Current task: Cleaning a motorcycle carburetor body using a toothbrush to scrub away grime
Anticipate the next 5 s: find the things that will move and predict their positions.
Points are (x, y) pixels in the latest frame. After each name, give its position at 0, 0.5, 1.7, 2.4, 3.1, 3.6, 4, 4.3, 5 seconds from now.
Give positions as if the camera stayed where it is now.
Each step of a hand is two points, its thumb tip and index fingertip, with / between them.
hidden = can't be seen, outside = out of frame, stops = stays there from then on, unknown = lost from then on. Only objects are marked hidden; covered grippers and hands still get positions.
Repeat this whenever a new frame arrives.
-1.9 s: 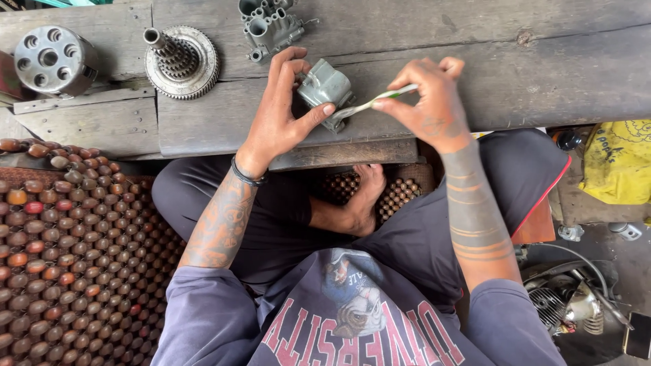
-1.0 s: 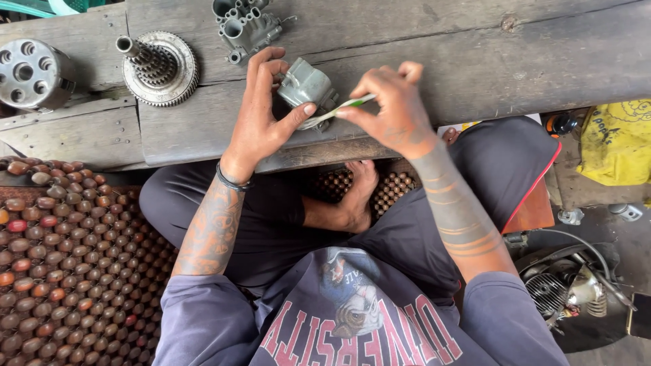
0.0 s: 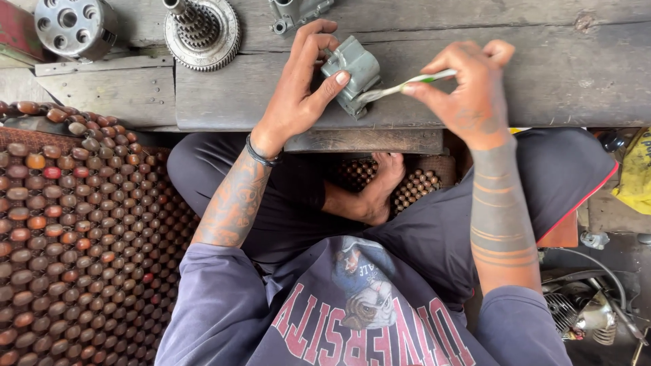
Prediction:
green and white toothbrush: (422, 79) (435, 76) (434, 70) (417, 78) (406, 93) (438, 72) (439, 72) (434, 72) (439, 66)
right hand: (400, 88)/(427, 80) (419, 80)/(446, 77) (415, 77)/(441, 73) (399, 88)/(421, 78) (388, 104)/(409, 92) (419, 79)/(444, 72) (421, 78)/(448, 74) (418, 77)/(439, 73) (422, 69)/(441, 66)

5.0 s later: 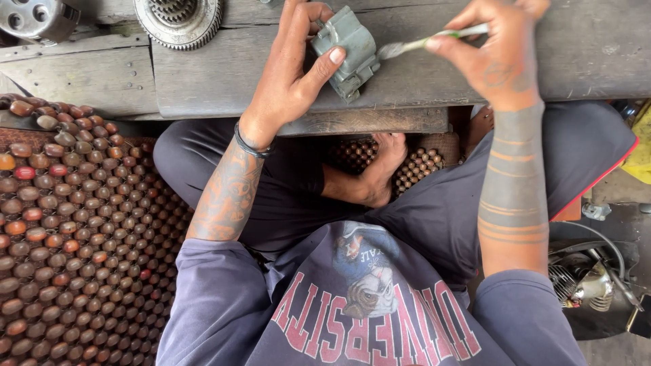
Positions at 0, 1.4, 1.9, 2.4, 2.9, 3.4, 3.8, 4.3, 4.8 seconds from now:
green and white toothbrush: (446, 36) (437, 41) (430, 48) (426, 54) (424, 58) (438, 44) (421, 62) (439, 48) (430, 53)
left hand: (341, 48)/(334, 24) (344, 63)/(333, 26) (357, 77)/(334, 24) (357, 77)/(336, 25) (354, 78)/(335, 20) stops
right hand: (426, 40)/(448, 36) (419, 48)/(443, 42) (415, 55)/(433, 50) (409, 64)/(430, 55) (406, 71)/(428, 58) (421, 53)/(445, 45) (401, 76)/(425, 61) (421, 57)/(447, 51) (408, 65)/(434, 52)

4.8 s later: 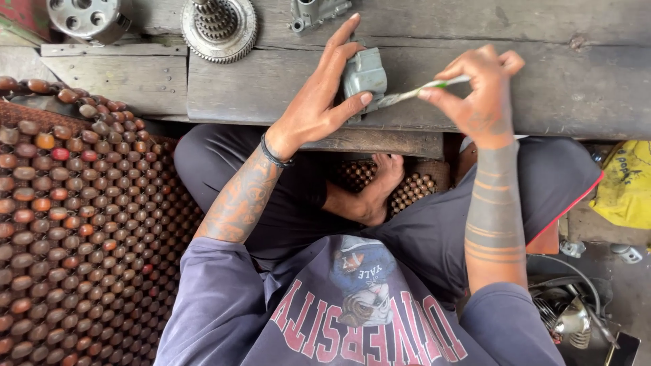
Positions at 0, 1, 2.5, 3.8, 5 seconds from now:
green and white toothbrush: (434, 85) (426, 97) (436, 156) outside (451, 18)
gray metal carburetor float bowl: (364, 77) (366, 78) (374, 77) (374, 58) (377, 63)
left hand: (372, 94)/(368, 52) (373, 94)/(369, 51) (377, 93)/(373, 51) (382, 90)/(384, 35) (365, 114)/(386, 27)
right hand: (416, 93)/(437, 85) (410, 104)/(435, 99) (446, 144)/(447, 164) (448, 3)/outside (437, 23)/(445, 19)

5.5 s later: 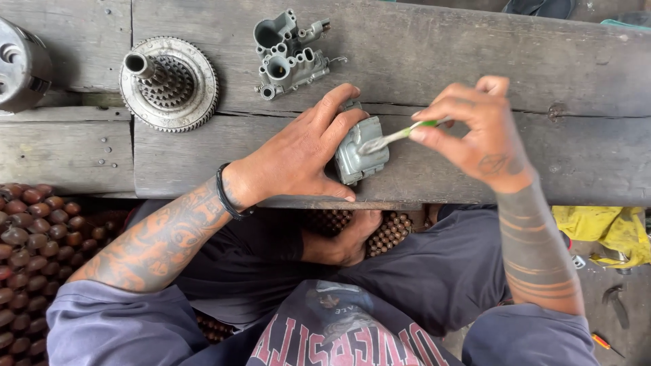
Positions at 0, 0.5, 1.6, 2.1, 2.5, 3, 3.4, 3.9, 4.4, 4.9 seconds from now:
green and white toothbrush: (422, 125) (426, 126) (433, 115) (423, 125) (438, 102) (417, 117) (435, 101) (413, 123) (444, 119) (432, 134)
right hand: (410, 134)/(413, 124) (414, 134)/(419, 125) (429, 119)/(434, 116) (410, 135)/(414, 126) (427, 109)/(434, 100) (404, 125)/(409, 115) (423, 106)/(432, 96) (400, 131)/(407, 117) (433, 128)/(439, 114) (424, 146)/(431, 131)

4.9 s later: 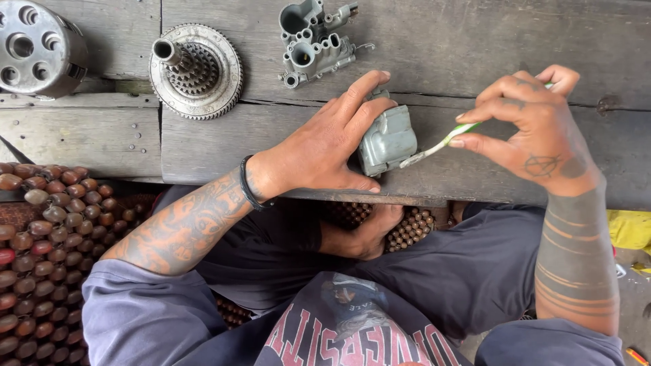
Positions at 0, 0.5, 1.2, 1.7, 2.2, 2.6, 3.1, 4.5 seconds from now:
green and white toothbrush: (462, 129) (490, 115) (444, 133) (448, 124) (535, 84) (498, 137) (467, 155) (427, 166)
gray metal carburetor float bowl: (388, 138) (389, 138) (397, 138) (398, 119) (473, 72) (454, 82) stops
gray carburetor body with round bores: (315, 43) (315, 43) (315, 43) (315, 43) (343, 88) (367, 128) (370, 120) (371, 127)
left hand: (385, 194)/(392, 103) (385, 193)/(393, 102) (394, 198)/(391, 101) (309, 72)/(295, 54) unknown
right hand: (452, 142)/(461, 125) (476, 123)/(487, 109) (417, 158)/(439, 117) (409, 147)/(438, 134) (485, 102)/(526, 89) (486, 148)/(492, 126) (449, 164)/(475, 143) (418, 175)/(435, 151)

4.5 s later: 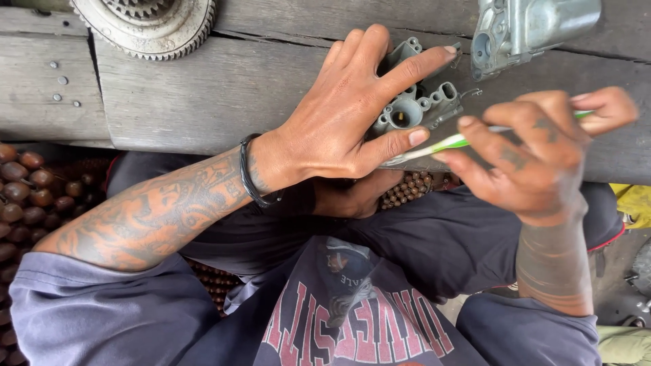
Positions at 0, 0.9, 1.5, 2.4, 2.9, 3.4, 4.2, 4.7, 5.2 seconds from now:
green and white toothbrush: (463, 139) (499, 124) (498, 127) (552, 124) (513, 151) (444, 180) (442, 186) (446, 178) (445, 189)
gray carburetor body with round bores: (412, 94) (414, 92) (414, 93) (410, 97) (404, 101) (403, 102) (401, 98) stops
left hand: (428, 135)/(448, 51) (427, 133)/(446, 51) (426, 135)/(446, 48) (430, 141)/(422, 71) (378, 150)/(408, 84) (382, 146)/(396, 83) stops
right hand: (449, 149)/(476, 121) (468, 143)/(494, 113) (475, 143)/(501, 113) (524, 126)/(551, 111) (504, 153)/(511, 137) (437, 189)/(446, 144) (433, 188)/(439, 152) (438, 178)/(443, 143) (440, 192)/(437, 155)

